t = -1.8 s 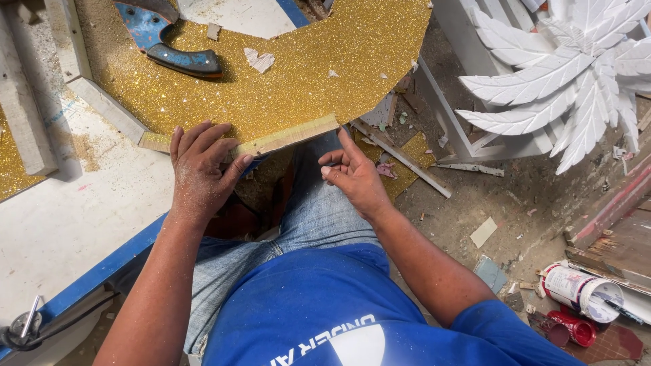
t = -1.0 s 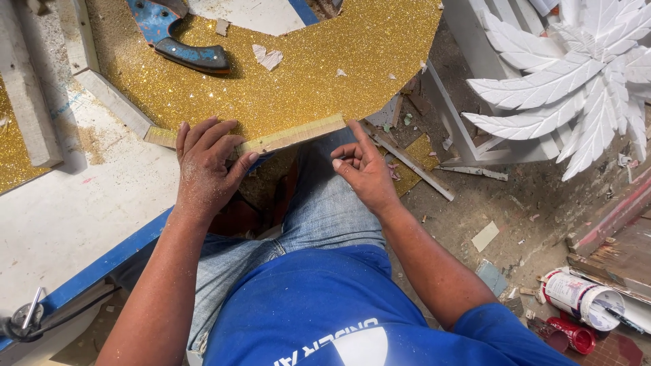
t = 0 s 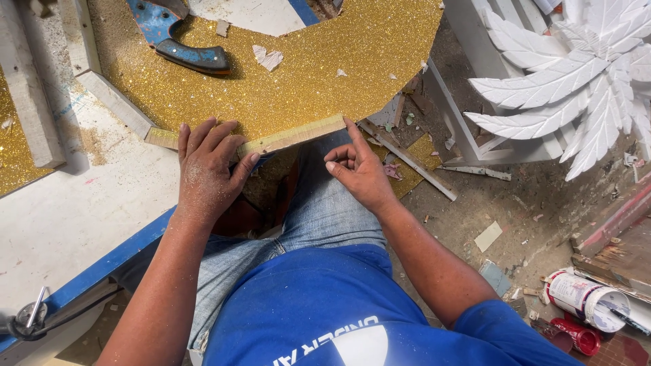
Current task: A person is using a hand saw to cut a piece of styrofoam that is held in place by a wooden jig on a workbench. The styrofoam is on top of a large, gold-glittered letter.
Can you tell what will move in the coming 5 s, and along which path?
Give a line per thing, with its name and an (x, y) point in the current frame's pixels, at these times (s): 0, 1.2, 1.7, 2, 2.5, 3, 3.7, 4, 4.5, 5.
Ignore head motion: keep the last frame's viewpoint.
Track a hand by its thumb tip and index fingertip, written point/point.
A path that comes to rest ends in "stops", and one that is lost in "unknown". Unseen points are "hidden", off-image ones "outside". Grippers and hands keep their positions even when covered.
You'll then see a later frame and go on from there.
left hand: (258, 153)/(243, 143) (328, 139)/(324, 119) (326, 138)/(324, 119) stops
right hand: (330, 165)/(351, 117) (331, 165)/(351, 118) (327, 171)/(347, 124) (326, 172)/(346, 125) (343, 159)/(370, 119) (326, 177)/(342, 137) (321, 175)/(338, 136) (336, 166)/(353, 131) (343, 163)/(359, 129) (345, 164)/(361, 130)

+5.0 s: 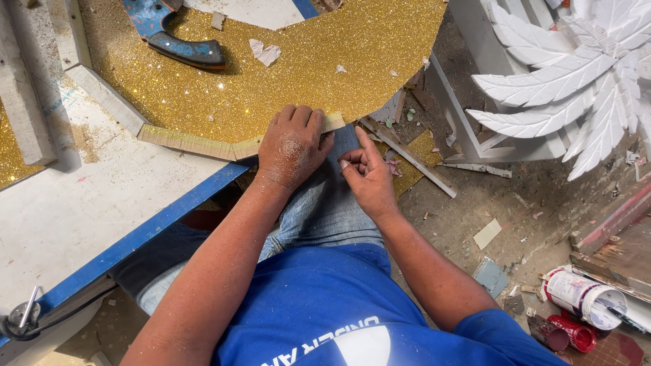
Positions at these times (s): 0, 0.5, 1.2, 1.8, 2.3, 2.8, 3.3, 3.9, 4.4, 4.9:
hand saw with blue handle: (153, 12) (153, 12) (153, 12) outside outside (118, 63) (147, 95) (161, 100) (125, 80) (102, 63)
short pale wooden strip: (290, 135) (290, 135) (289, 127) (51, 81) (53, 69) (47, 68) (60, 70) (54, 71) (49, 87) (35, 70)
left hand: (327, 136)/(318, 117) (328, 136)/(317, 116) (333, 117)/(312, 99) (69, 55)/(47, 57) (74, 45)/(51, 54) (71, 43)/(46, 49) (79, 41)/(53, 48) (80, 43)/(45, 55) (55, 28)/(65, 57) (48, 14)/(66, 55)
right hand: (344, 163)/(361, 128) (349, 156)/(366, 121) (364, 136)/(383, 97) (196, 67)/(190, 17) (153, 38)/outside (181, 137)/(174, 100) (213, 170)/(207, 131) (226, 172)/(221, 136) (185, 148)/(177, 114) (160, 139)/(154, 96)

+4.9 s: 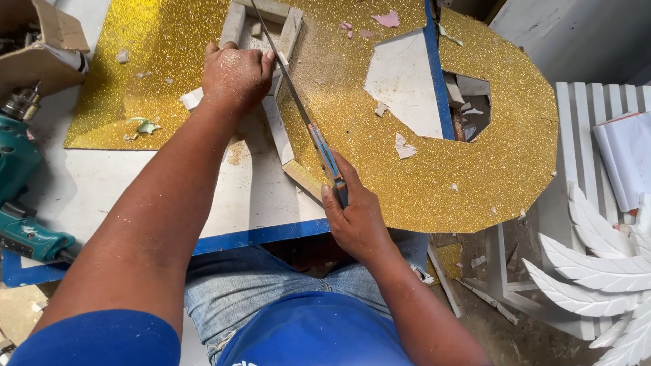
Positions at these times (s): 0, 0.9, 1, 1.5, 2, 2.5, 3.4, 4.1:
hand saw with blue handle: (302, 112) (318, 146) (323, 150) (321, 146) (291, 87) (287, 89) (335, 160) (325, 147)
right hand: (324, 192)/(331, 156) (349, 226)/(354, 192) (352, 231)/(357, 197) (350, 223)/(355, 188) (327, 174)/(329, 141) (325, 169)/(326, 134) (362, 233)/(366, 201) (352, 219)/(356, 184)

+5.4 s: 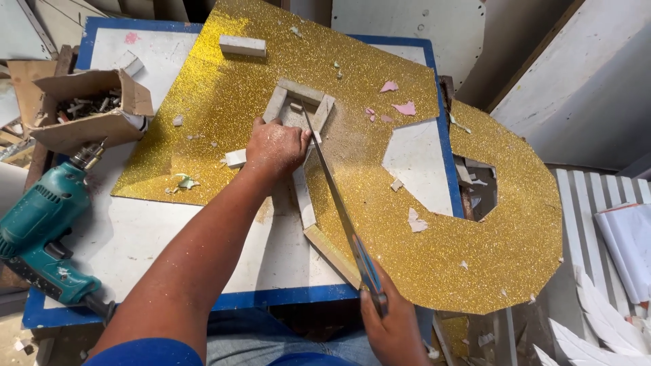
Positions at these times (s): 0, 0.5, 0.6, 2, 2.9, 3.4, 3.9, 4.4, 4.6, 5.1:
hand saw with blue handle: (346, 222) (348, 229) (349, 231) (333, 185) (330, 189) (319, 154) (337, 193) (349, 230) (331, 182) (347, 221)
right hand: (363, 290)/(370, 256) (362, 300)/(372, 262) (364, 300)/(372, 265) (350, 253)/(357, 222) (345, 257)/(354, 223) (335, 224)/(342, 194) (353, 261)/(361, 231) (365, 304)/(371, 270) (345, 245)/(355, 217) (361, 286)/(368, 255)

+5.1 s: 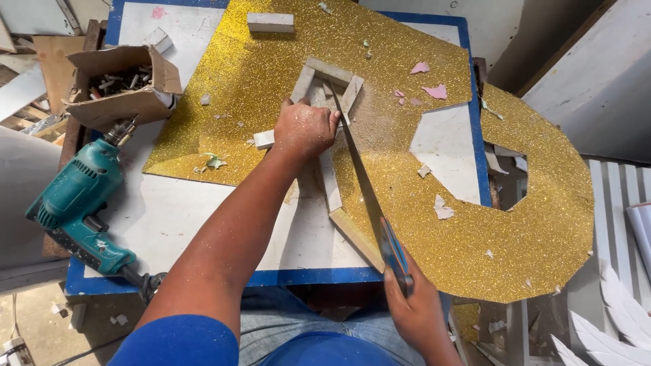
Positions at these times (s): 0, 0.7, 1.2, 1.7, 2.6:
hand saw with blue handle: (372, 205) (366, 187) (373, 212) (362, 179) (363, 179)
right hand: (386, 271)/(392, 241) (379, 251)/(385, 222) (385, 280)/(393, 248) (375, 245)/(382, 215) (379, 243)/(386, 215)

